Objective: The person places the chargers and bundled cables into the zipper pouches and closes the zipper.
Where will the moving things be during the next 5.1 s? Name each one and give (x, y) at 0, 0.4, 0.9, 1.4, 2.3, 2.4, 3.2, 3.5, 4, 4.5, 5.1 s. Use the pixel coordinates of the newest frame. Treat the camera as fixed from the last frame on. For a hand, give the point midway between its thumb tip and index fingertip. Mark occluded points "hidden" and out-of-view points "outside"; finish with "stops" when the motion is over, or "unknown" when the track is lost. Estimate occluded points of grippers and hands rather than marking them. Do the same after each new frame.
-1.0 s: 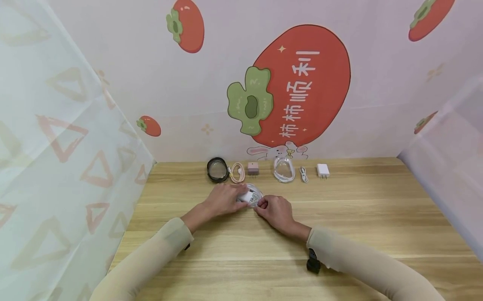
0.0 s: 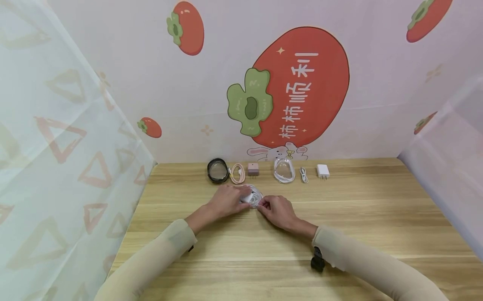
right hand: (258, 209) (263, 204) (265, 198) (262, 205) (257, 209) (257, 208) (265, 195) (262, 190) (265, 195) (260, 205) (258, 209)

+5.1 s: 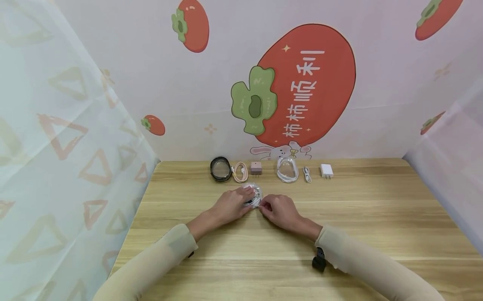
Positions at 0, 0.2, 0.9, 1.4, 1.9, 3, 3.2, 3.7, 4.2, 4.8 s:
left hand: (255, 201) (255, 202) (259, 205) (259, 205) (258, 205) (257, 206) (257, 206) (257, 206) (258, 208) (244, 181)
right hand: (261, 208) (262, 208) (273, 205) (274, 199) (271, 195) (266, 190) (265, 190) (266, 191) (266, 192) (262, 178)

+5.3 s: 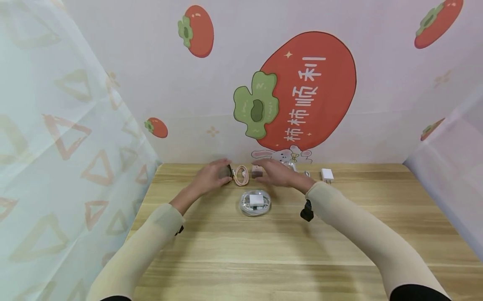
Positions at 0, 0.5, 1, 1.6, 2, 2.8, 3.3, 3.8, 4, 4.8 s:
coiled pink cable: (241, 176) (241, 176) (240, 175) (240, 176) (240, 176) (241, 176) (243, 174) (242, 171) (241, 169) (230, 167)
left hand: (231, 171) (229, 170) (231, 169) (231, 170) (232, 170) (234, 168) (231, 166) (226, 165) stops
right hand: (254, 172) (247, 172) (241, 175) (238, 176) (239, 178) (243, 181) (244, 176) (243, 174) (242, 170) (231, 167)

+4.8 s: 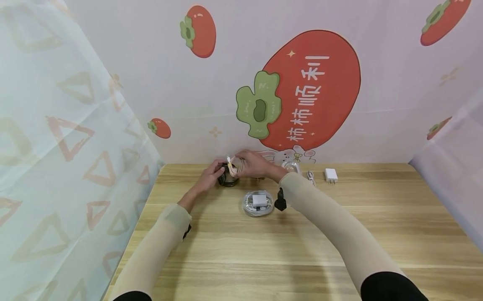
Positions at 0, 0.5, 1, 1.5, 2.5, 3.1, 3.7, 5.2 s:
coiled pink cable: (233, 167) (233, 172) (233, 173) (232, 174) (234, 175) (236, 175) stops
right hand: (234, 167) (234, 173) (234, 175) (234, 176) (235, 178) stops

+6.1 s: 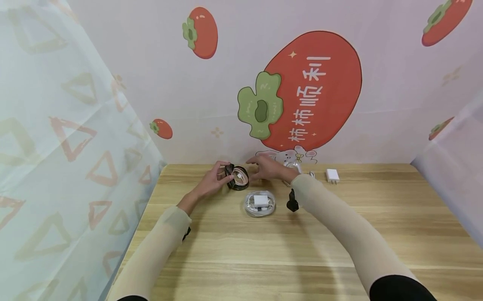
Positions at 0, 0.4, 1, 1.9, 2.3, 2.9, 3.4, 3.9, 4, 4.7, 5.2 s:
pink charger: hidden (260, 171) (261, 172) (261, 172) (261, 172) (258, 170) (252, 170) (246, 172) stops
right hand: (248, 172) (254, 170) (262, 175) (262, 174) (262, 174) (258, 170) (252, 172) (247, 173) stops

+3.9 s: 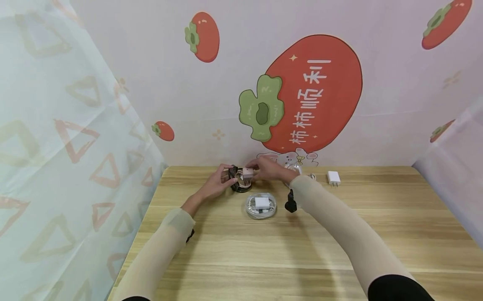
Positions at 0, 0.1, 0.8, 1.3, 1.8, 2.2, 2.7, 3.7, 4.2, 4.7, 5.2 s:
black-rimmed zipper pouch: (240, 181) (241, 181) (243, 180) (243, 180) (244, 179) (244, 179) (244, 179) (244, 179) (248, 178) stops
coiled pink cable: (241, 181) (242, 181) (244, 183) (244, 183) (245, 183) hidden hidden (244, 182) (248, 180) stops
left hand: (235, 174) (235, 173) (238, 172) (239, 171) (242, 170) (242, 171) (243, 173) (242, 175) (242, 180) (244, 181) (248, 179)
right hand: (248, 175) (248, 176) (248, 177) (248, 175) (246, 177) (254, 171) (251, 169) (251, 174) (253, 170) (254, 168) (258, 175)

